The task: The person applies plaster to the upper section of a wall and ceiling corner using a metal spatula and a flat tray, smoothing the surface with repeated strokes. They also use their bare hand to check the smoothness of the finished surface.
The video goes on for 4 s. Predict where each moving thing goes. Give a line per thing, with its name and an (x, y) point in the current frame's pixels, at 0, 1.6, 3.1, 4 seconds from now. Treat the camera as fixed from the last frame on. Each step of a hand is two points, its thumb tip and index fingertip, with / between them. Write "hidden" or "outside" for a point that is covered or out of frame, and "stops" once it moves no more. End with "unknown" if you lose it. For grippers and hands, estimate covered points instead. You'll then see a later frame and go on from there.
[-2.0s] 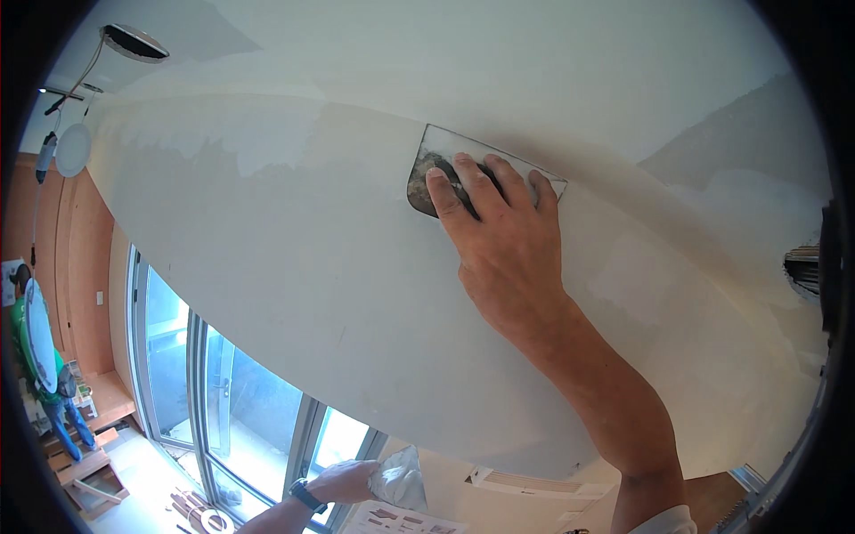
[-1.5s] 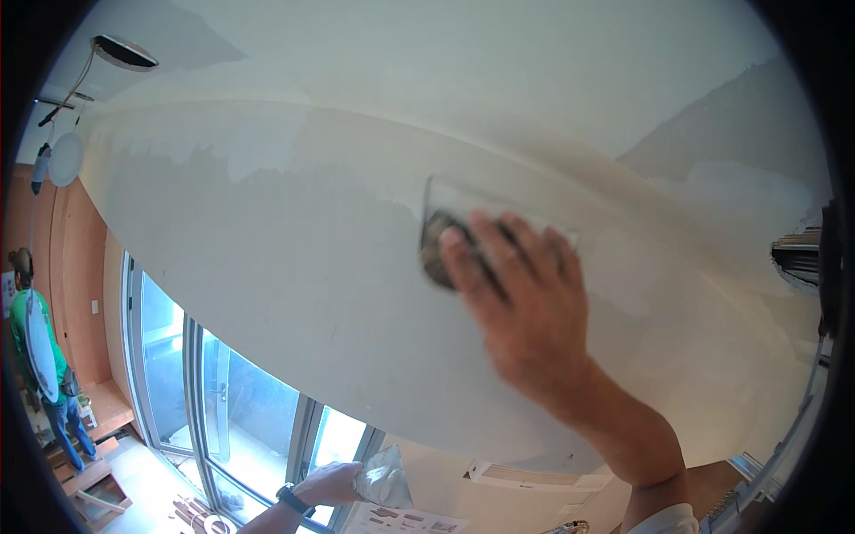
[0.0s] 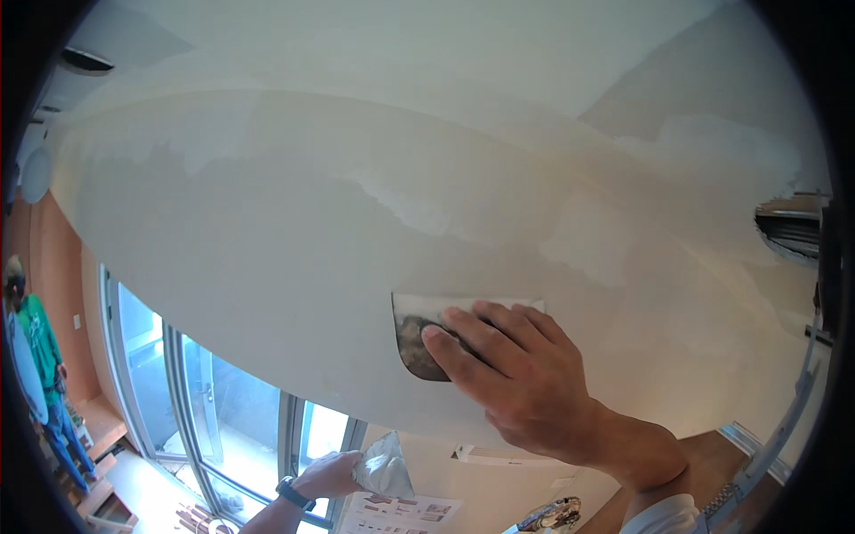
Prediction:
metal spatula with dark grip: (454, 332) (571, 206) (468, 489) (463, 484)
flat metal tray with plaster: (383, 469) (392, 472) (403, 474) (405, 472)
left hand: (375, 491)/(358, 471) (384, 492)/(367, 471) (395, 490)/(380, 472) (399, 496)/(386, 478)
right hand: (492, 322)/(497, 289) (556, 259)/(558, 242) (488, 497)/(476, 483) (485, 493)/(462, 478)

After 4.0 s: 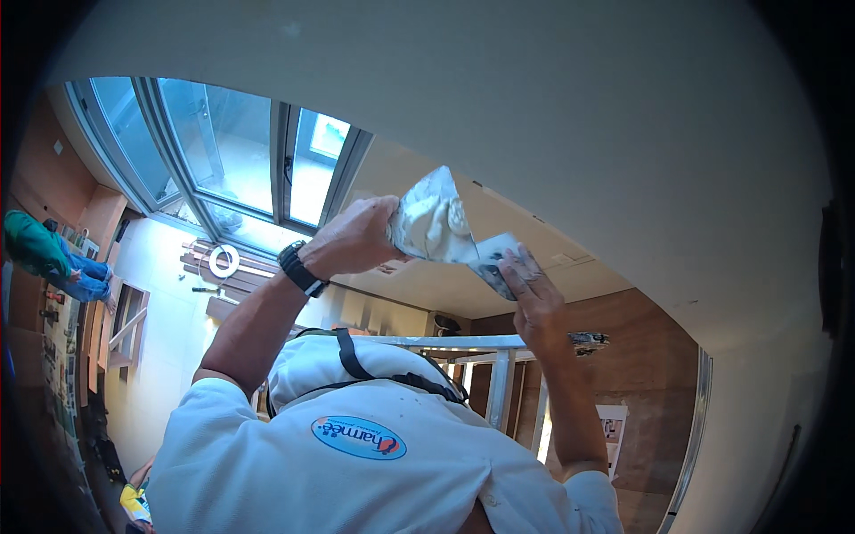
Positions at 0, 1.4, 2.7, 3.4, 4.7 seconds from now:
metal spatula with dark grip: (502, 264) (742, 467) (806, 271) hidden hidden
flat metal tray with plaster: (432, 220) (425, 242) (419, 241) (420, 238) (425, 243)
left hand: (414, 257)/(402, 222) (395, 260)/(403, 216) (405, 264)/(403, 227) (407, 245)/(400, 223) (409, 265)/(399, 232)
right hand: (521, 286)/(506, 258) (721, 486)/(741, 468) (774, 314)/(819, 279) unknown

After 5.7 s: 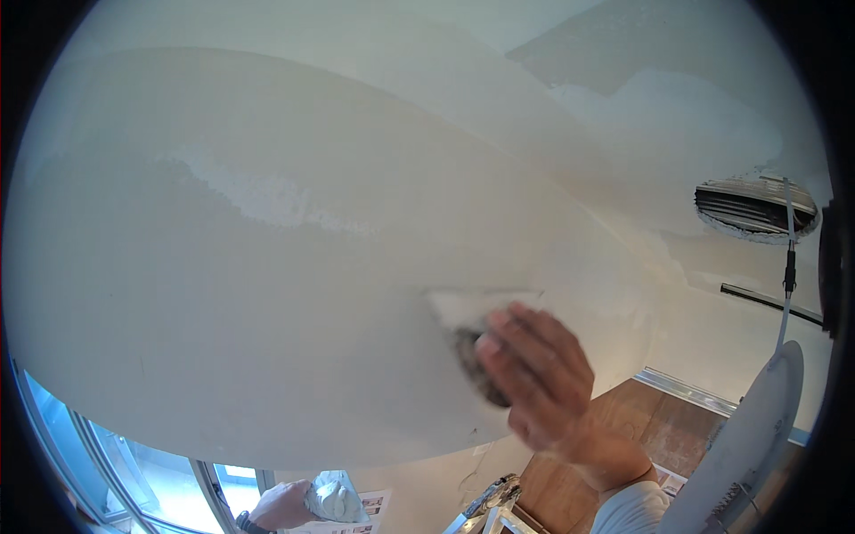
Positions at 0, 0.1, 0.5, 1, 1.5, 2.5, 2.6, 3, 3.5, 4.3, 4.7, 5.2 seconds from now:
metal spatula with dark grip: (481, 334) (515, 297) (557, 225) (507, 350) (555, 366) (576, 235) (580, 236) (559, 358) (489, 510) (381, 483) (357, 468) (367, 482)
flat metal tray with plaster: (335, 498) (336, 499) (331, 497) (336, 498) (333, 501) (332, 500) (337, 499) (355, 497) (348, 495) (340, 498) (317, 490) (314, 493)
left hand: (333, 522)/(312, 496) (331, 521)/(311, 497) (334, 516)/(320, 503) (335, 517)/(317, 497) (329, 520)/(314, 507) (332, 517)/(321, 504) (334, 515)/(324, 502) (350, 512)/(336, 494) (348, 521)/(335, 495) (345, 524)/(333, 510) (332, 516)/(307, 504) (326, 522)/(301, 505)
right hand: (505, 370)/(484, 336) (531, 339)/(516, 303) (572, 264)/(562, 224) (525, 381)/(504, 355) (561, 406)/(560, 373) (583, 278)/(576, 235) (587, 281)/(579, 236) (581, 374)/(569, 349) (503, 509)/(488, 507) (392, 494)/(381, 482) (379, 486)/(367, 471) (390, 491)/(365, 482)

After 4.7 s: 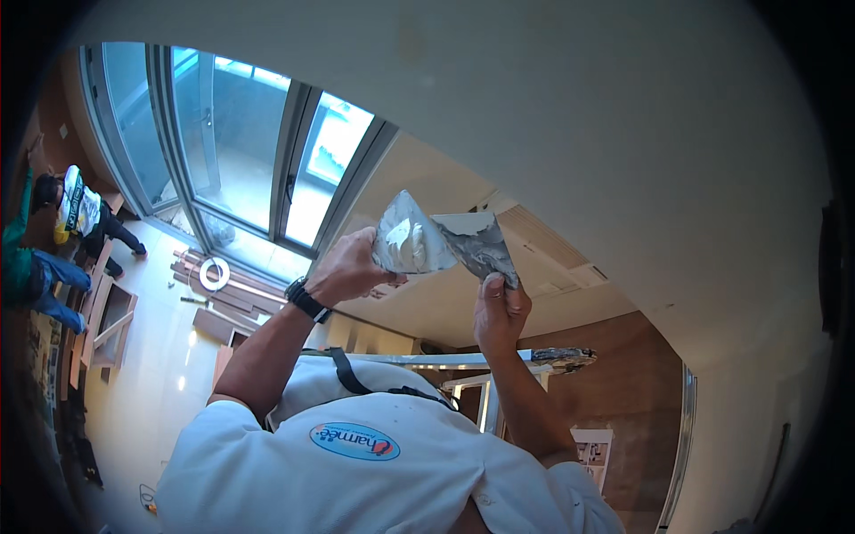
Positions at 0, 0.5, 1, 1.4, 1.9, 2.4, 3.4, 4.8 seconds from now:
metal spatula with dark grip: (480, 244) (469, 262) (455, 277) (429, 269) (428, 273) (414, 271) (435, 297) (353, 309)
flat metal tray with plaster: (410, 239) (403, 240) (422, 251) (406, 260) (399, 247) (389, 242) (420, 257) (340, 282)
left hand: (406, 278)/(386, 249) (394, 281)/(377, 247) (404, 281)/(389, 248) (402, 290)/(401, 249) (397, 277)/(393, 255) (390, 266)/(386, 246) (420, 288)/(415, 268) (338, 304)/(336, 290)
right hand: (489, 280)/(487, 254) (482, 286)/(470, 262) (470, 258)/(453, 257) (438, 264)/(441, 258) (419, 284)/(415, 284) (447, 326)/(440, 316) (468, 421)/(473, 444) (502, 418)/(498, 450)

